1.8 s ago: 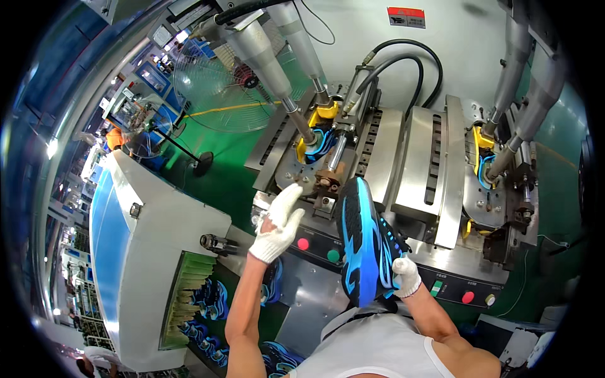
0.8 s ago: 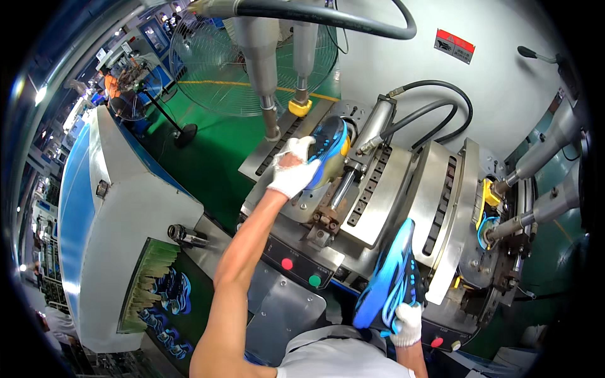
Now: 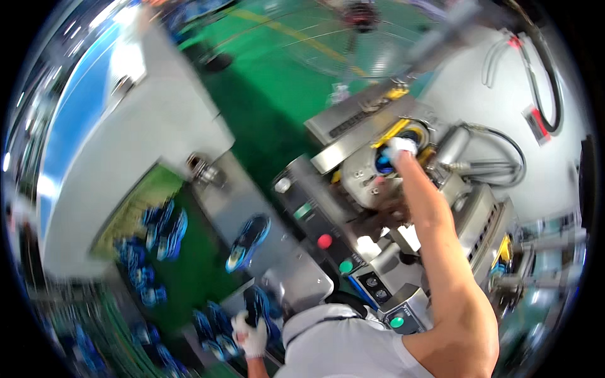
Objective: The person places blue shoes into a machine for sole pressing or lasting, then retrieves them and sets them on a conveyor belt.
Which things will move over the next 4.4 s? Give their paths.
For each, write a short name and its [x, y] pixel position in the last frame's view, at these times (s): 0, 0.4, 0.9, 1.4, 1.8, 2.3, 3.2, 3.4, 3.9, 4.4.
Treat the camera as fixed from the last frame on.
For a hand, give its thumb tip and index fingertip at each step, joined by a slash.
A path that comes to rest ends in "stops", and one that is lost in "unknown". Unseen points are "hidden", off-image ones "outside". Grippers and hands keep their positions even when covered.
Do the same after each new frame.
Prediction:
black and blue sneaker: [392, 156] [398, 162] [430, 150] stops
black and blue sneaker: [260, 312] [232, 306] [243, 312] [243, 312] [243, 312] [243, 312] [243, 312] [243, 312] [243, 312] [225, 312]
black and blue sneaker: [492, 293] [492, 293] [492, 293] [492, 293] [492, 293] [492, 293] [470, 306] [403, 326] [263, 291] [258, 302]
black and blue sneaker: [151, 295] [151, 295] [151, 295] [154, 281] [236, 285] [409, 367] [448, 345] [469, 278] [466, 267] [495, 270]
left hand: [260, 319]/[248, 312] [244, 308]/[231, 305] [186, 298]/[175, 294] [146, 277]/[146, 276] [246, 307]/[244, 301] [439, 338]/[457, 322] [457, 299]/[458, 284] [377, 322]/[381, 311] [256, 298]/[236, 290] [250, 324]/[234, 311]
right hand: [393, 150]/[396, 149] [402, 155]/[409, 145] [352, 265]/[369, 251] [277, 316]/[290, 293] [249, 313]/[258, 292] outside/[408, 370] [446, 362]/[451, 355] [479, 288]/[477, 288] [470, 267]/[471, 267] [371, 310]/[390, 291]

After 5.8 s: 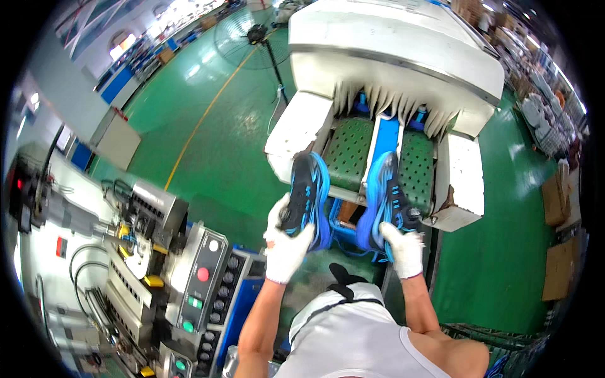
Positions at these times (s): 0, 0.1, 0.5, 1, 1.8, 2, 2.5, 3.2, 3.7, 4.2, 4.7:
black and blue sneaker: [113, 334] [113, 334] [113, 334] [113, 334] [113, 334] [113, 334] [113, 334] [113, 334] [113, 334] [123, 325] [115, 354]
black and blue sneaker: [308, 198] [343, 149] [345, 116] [335, 153] [307, 239] [299, 264] hidden hidden hidden hidden hidden
black and blue sneaker: [386, 203] [424, 173] [396, 124] hidden hidden hidden [181, 314] hidden hidden hidden hidden
black and blue sneaker: outside outside outside outside outside outside outside [136, 343] [146, 327] [155, 316] [134, 327]
left hand: [312, 225]/[290, 198] [339, 181]/[318, 154] [359, 143]/[345, 128] outside outside outside outside [180, 374]/[170, 376] [154, 367]/[142, 365] [135, 330]/[122, 328] [124, 358]/[116, 361]
right hand: [381, 231]/[390, 226] [409, 206]/[427, 196] [414, 141]/[431, 127] [276, 295]/[267, 287] [266, 344]/[259, 332] [254, 371]/[252, 358] [195, 373]/[197, 375] [148, 334]/[141, 328] [159, 318]/[156, 318] [164, 316]/[162, 308] [143, 325]/[144, 322]

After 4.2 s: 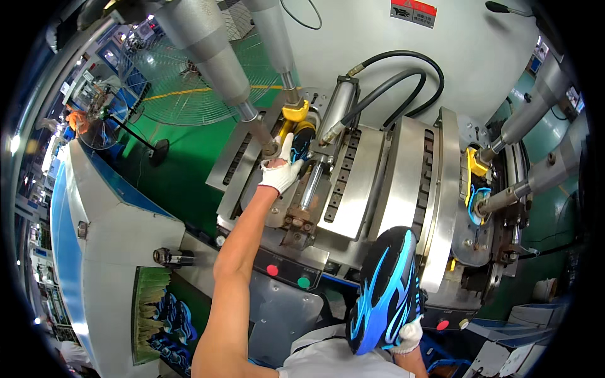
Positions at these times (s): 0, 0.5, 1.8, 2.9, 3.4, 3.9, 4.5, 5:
black and blue sneaker: [301, 144] [251, 166] [263, 341] [265, 356] stops
black and blue sneaker: [478, 203] [478, 203] [478, 203] [478, 203] [478, 203] [478, 203] [456, 205] [344, 324]
black and blue sneaker: [386, 290] [352, 254] [302, 148] [295, 143] stops
black and blue sneaker: [192, 368] [192, 368] [192, 368] [201, 367] [223, 352] [426, 340] [460, 329] [465, 204]
left hand: [297, 163]/[290, 136] [248, 180]/[228, 157] [274, 345]/[261, 344] [196, 365]/[196, 368] [225, 354]/[222, 351] [435, 297]/[445, 271] [455, 203]/[435, 189] [316, 341]/[313, 318]
right hand: [396, 317]/[395, 291] [367, 275]/[367, 263] [288, 133]/[288, 140] [322, 311]/[319, 288] [251, 366]/[248, 343] [416, 353]/[417, 347] [447, 350]/[448, 347] [460, 199]/[467, 199]

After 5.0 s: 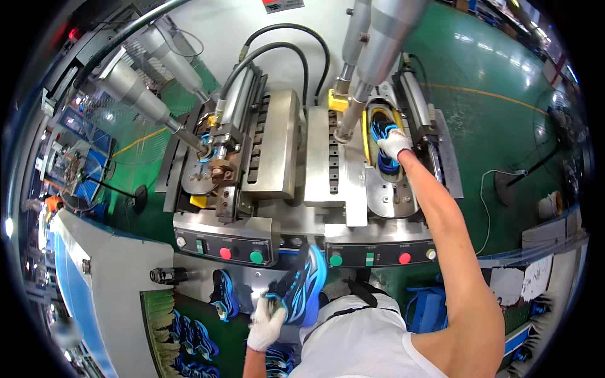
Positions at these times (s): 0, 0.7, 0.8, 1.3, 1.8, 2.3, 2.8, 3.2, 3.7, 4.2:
black and blue sneaker: [281, 353] [281, 353] [281, 353] [268, 346] [276, 319] [426, 318] [525, 303] [524, 304] hidden hidden
black and blue sneaker: [301, 286] [267, 329] [268, 330] [263, 329] [294, 319] [456, 319] [509, 350] hidden hidden hidden
black and blue sneaker: [384, 140] [373, 146] stops
left hand: [283, 311]/[275, 291] [283, 332]/[269, 338] [280, 340]/[270, 340] [280, 345]/[264, 353] [289, 333]/[272, 323] [408, 341]/[417, 310] [517, 316]/[525, 299] [499, 325]/[502, 316] [220, 330]/[217, 329] [213, 342]/[205, 346]
right hand: [380, 139]/[390, 136] [329, 239]/[323, 211] [346, 238]/[328, 222] [280, 335]/[271, 318] [299, 325]/[318, 321] [446, 330]/[447, 324] [505, 351]/[503, 362] [525, 328]/[531, 331] [395, 296]/[403, 274] [360, 315]/[364, 296]

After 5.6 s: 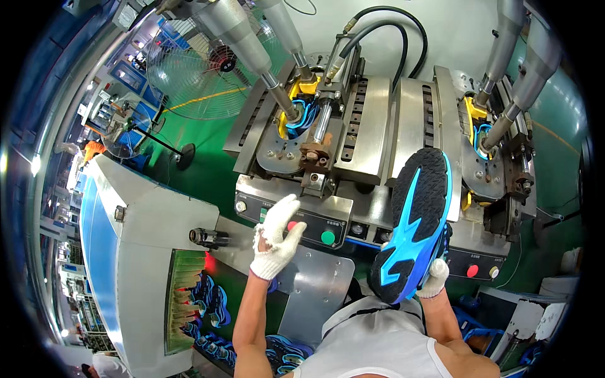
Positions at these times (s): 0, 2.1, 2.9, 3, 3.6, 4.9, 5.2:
black and blue sneaker: [301, 115] [291, 321] [291, 332] [287, 328] [337, 324] hidden hidden
black and blue sneaker: [414, 225] [338, 112] [311, 105] stops
black and blue sneaker: [288, 344] [288, 344] [288, 344] [286, 342] [315, 314] hidden hidden
left hand: [301, 226]/[297, 204] [305, 325]/[288, 326] [297, 349]/[278, 351] [299, 341]/[280, 345] [318, 331]/[305, 313] [407, 331]/[415, 316] [280, 308]/[274, 299]
right hand: [431, 266]/[405, 224] [320, 105]/[324, 104] [330, 310]/[310, 293] [311, 334]/[298, 314] [340, 332]/[357, 311] [459, 356]/[469, 344] [397, 343]/[406, 326]

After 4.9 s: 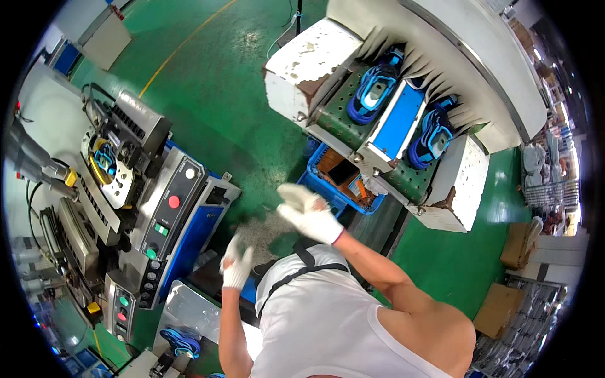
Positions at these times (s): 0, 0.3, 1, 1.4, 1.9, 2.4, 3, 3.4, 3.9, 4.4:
black and blue sneaker: [104, 158] [104, 158] [104, 158] [104, 158] [104, 158] [104, 158] [115, 146] [103, 178] [191, 311] [191, 317]
black and blue sneaker: outside outside outside outside outside [140, 300] [213, 191] [132, 136] [131, 116] [91, 181]
left hand: [250, 250]/[237, 236] [215, 340]/[209, 340] outside outside outside [129, 287]/[120, 281] [122, 148]/[110, 155] [101, 195]/[98, 189] [194, 314]/[201, 327] [194, 304]/[190, 319]
right hand: [281, 210]/[283, 189] [225, 277]/[220, 259] [218, 300]/[209, 293] [213, 290]/[205, 282] [218, 355]/[205, 347] [160, 296]/[155, 283] [227, 205]/[234, 179] [144, 143]/[150, 134] [127, 121]/[130, 117] [130, 224]/[108, 201]

